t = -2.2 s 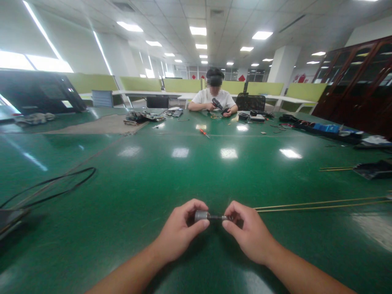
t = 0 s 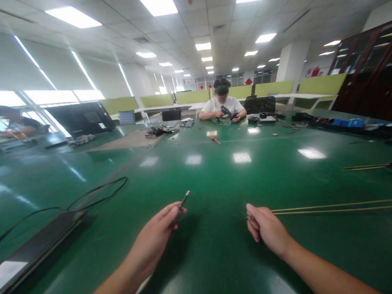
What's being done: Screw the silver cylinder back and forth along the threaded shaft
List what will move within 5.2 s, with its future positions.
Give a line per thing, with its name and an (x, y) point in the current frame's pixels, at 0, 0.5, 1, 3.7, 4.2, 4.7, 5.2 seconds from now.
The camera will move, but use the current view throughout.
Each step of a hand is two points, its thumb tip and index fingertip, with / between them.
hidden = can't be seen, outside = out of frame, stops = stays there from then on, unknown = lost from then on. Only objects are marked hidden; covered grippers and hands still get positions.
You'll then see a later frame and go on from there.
right hand: (245, 203)/(256, 229) (244, 204)/(255, 229) (236, 224)/(239, 233) (242, 222)/(239, 208) (248, 230)/(237, 211) (244, 235)/(234, 222) (239, 233)/(233, 226)

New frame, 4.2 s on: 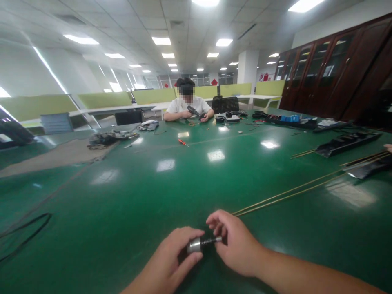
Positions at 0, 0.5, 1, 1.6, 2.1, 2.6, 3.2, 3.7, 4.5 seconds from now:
left hand: (197, 254)/(203, 236) (198, 255)/(200, 246) (201, 257)/(202, 247) (201, 256)/(203, 246) (201, 257)/(203, 246) (201, 257)/(203, 246) (201, 256)/(203, 245) stops
right hand: (222, 246)/(208, 228) (218, 253)/(207, 242) (213, 254)/(205, 248) (211, 254)/(207, 251) (211, 253)/(208, 251) stops

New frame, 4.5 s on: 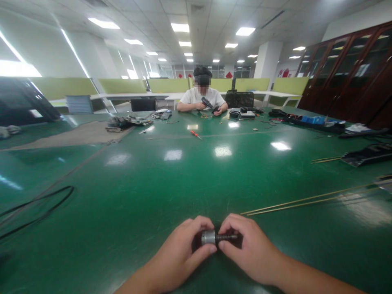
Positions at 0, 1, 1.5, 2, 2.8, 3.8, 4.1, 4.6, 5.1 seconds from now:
silver cylinder on threaded shaft: (214, 237) (213, 236) (213, 236) (213, 235) (213, 235) (210, 232) (210, 232) (208, 230) (207, 229)
left hand: (212, 247)/(214, 235) (212, 246)/(214, 235) (212, 245)/(213, 234) (212, 244)/(214, 234) (212, 245)/(213, 234) (210, 239)/(211, 230) (210, 239)/(210, 230) (208, 237)/(208, 227) (207, 234)/(206, 223)
right hand: (224, 244)/(222, 242) (224, 242)/(222, 241) (224, 241)/(222, 241) (224, 243)/(223, 240) (224, 242)/(224, 241) (224, 238)/(225, 238) (223, 238)/(225, 238) (224, 236)/(225, 237) (225, 233)/(226, 235)

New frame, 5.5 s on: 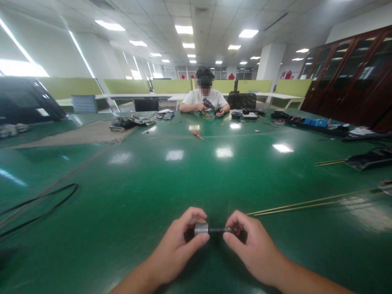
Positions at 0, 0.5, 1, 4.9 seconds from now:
right hand: (226, 236)/(228, 238) (226, 234)/(228, 237) (227, 234)/(229, 237) outside/(207, 267)

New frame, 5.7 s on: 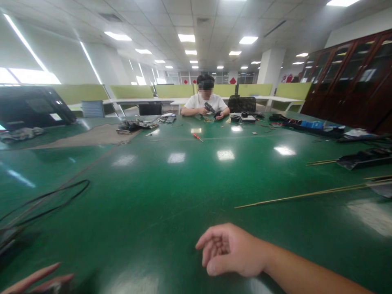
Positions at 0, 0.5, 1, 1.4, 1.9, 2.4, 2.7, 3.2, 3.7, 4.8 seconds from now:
right hand: (206, 283)/(198, 253) (223, 237)/(211, 211) (219, 242)/(210, 230) (215, 240)/(210, 236) (214, 238)/(211, 238) (213, 237)/(213, 238) (213, 237)/(213, 239) (213, 236)/(214, 239) (213, 234)/(213, 235) (213, 232)/(214, 234)

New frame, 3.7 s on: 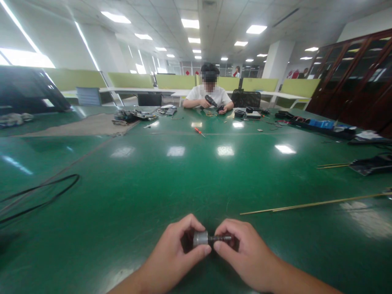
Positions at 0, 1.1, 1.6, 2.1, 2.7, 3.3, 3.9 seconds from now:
silver cylinder on threaded shaft: (206, 238) (204, 236) (203, 235) (202, 234) (201, 233) (201, 232) (199, 230)
left hand: (210, 246)/(203, 239) (209, 245)/(201, 239) (209, 243)/(201, 238) (207, 242)/(199, 237) (207, 239)/(198, 234) (206, 239)/(198, 233) (203, 235)/(197, 230)
right hand: (216, 246)/(216, 247) (217, 243)/(218, 246) (216, 241)/(219, 244) (218, 238)/(221, 242) (220, 236)/(223, 240) stops

